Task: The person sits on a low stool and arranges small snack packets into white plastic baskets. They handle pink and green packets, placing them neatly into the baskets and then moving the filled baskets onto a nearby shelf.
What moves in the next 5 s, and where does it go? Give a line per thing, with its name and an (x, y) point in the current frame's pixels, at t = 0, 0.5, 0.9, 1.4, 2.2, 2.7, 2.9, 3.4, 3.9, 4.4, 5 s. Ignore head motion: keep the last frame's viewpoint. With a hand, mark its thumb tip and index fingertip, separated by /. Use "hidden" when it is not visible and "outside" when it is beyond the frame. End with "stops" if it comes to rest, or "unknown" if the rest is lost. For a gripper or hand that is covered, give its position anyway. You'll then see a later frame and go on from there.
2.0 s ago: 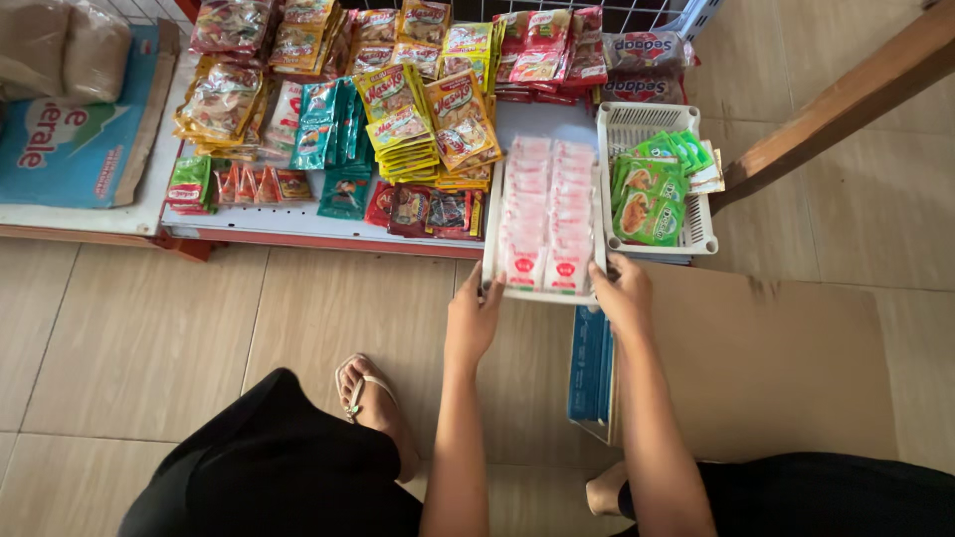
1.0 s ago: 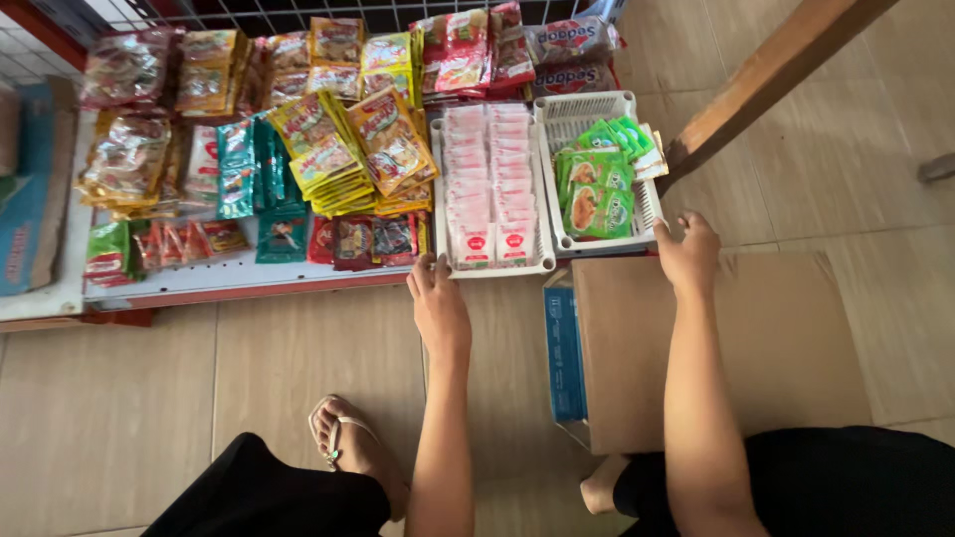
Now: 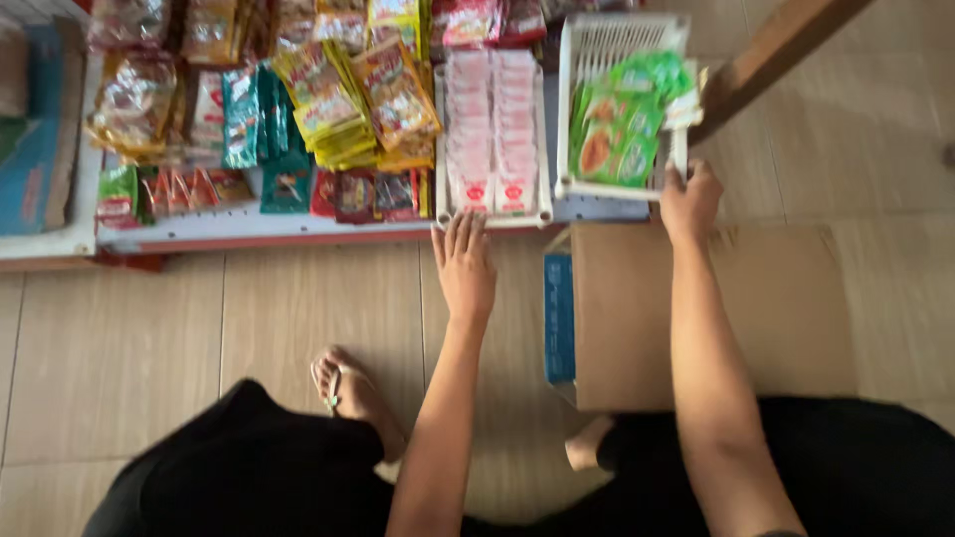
white basket of green packets: (624, 109) (678, 133) (583, 208) (516, 287) (509, 295) (514, 310) (515, 329) (519, 310) (521, 322) (523, 316) (521, 324)
brown cardboard box: (701, 316) (670, 324) (560, 326) (524, 342) stops
green Desaku packet: hidden hidden hidden hidden hidden hidden hidden (561, 276) (569, 295) (574, 287) (509, 236)
left hand: (485, 237)/(483, 217) (573, 319)/(556, 299) (438, 322)/(418, 302) (421, 263)/(407, 238) (436, 282)/(410, 249) (454, 288)/(443, 260) (462, 294)/(450, 267) (454, 270)/(447, 258) (461, 267)/(448, 247) (456, 270)/(448, 251) (456, 269)/(452, 261)
right hand: (669, 161)/(680, 167) (735, 210)/(744, 215) (647, 276)/(656, 281) (576, 331)/(597, 332) (570, 240)/(579, 230) (581, 280)/(587, 269) (598, 312)/(609, 298) (574, 272)/(580, 258) (563, 275)/(574, 269) (602, 258)/(604, 253) (523, 200)/(524, 195)

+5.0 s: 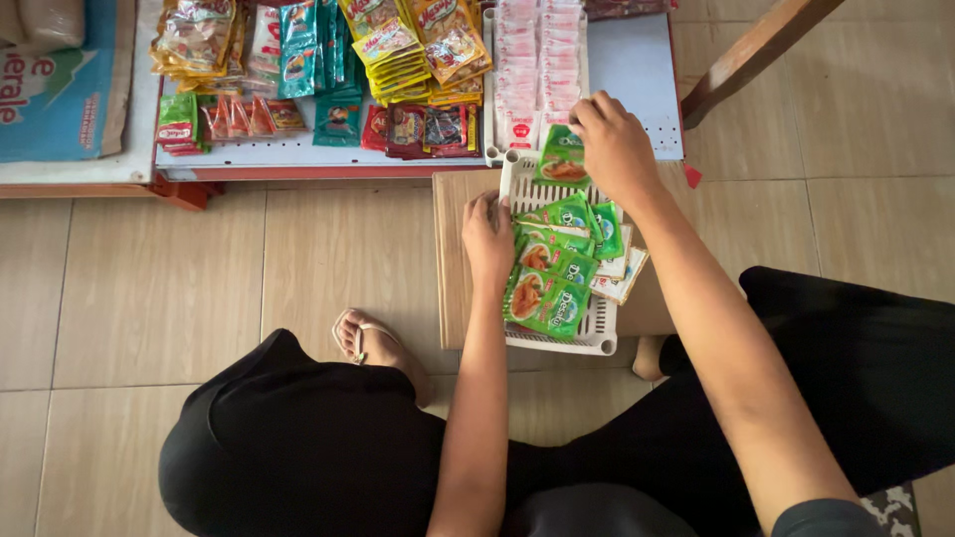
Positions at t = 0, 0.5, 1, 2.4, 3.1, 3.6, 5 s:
green Desaku packet: (604, 230) (604, 230) (604, 230) (591, 149) (555, 160) (559, 159) hidden
green Desaku packet: hidden hidden hidden (594, 206) (594, 206) (594, 206) (568, 160)
left hand: (502, 199)/(497, 193) (501, 200)/(494, 191) (503, 198)/(493, 185) (509, 209)/(524, 196) (511, 206)/(518, 176) (526, 210)/(526, 169) (513, 214)/(524, 170)
right hand: (576, 127)/(577, 122) (571, 134)/(571, 123) (587, 136)/(596, 106) (630, 137)/(628, 128) (577, 161)/(553, 141) (609, 159)/(623, 125) (585, 156)/(581, 145)

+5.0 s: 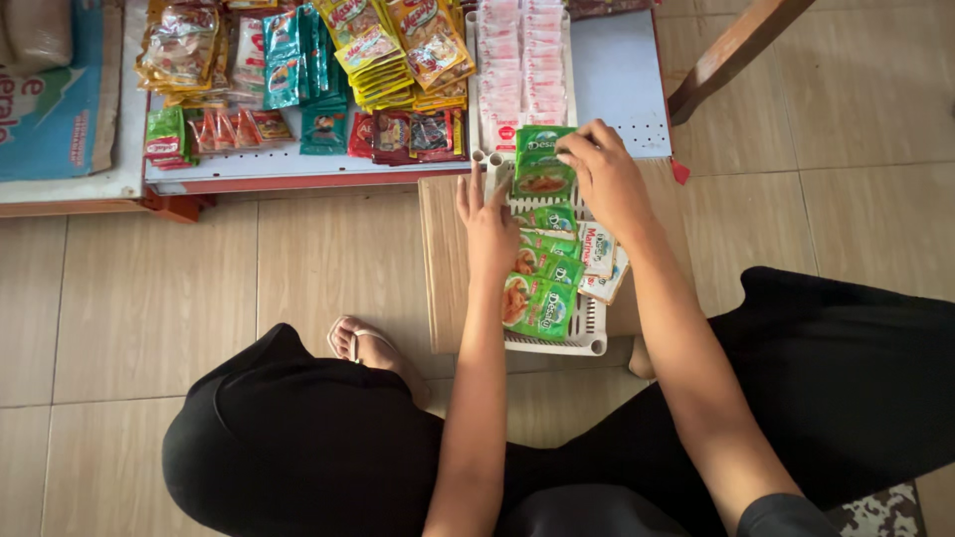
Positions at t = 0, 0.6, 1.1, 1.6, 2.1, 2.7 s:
left hand: (500, 215)/(508, 172) (507, 213)/(508, 169) (511, 210)/(510, 167) (516, 217)/(508, 167) (481, 190)/(478, 171) (529, 217)/(520, 195)
right hand: (565, 156)/(560, 145) (562, 171)/(590, 115) (561, 180)/(590, 136) (568, 180)/(594, 139) (567, 214)/(576, 203) (587, 196)/(582, 188)

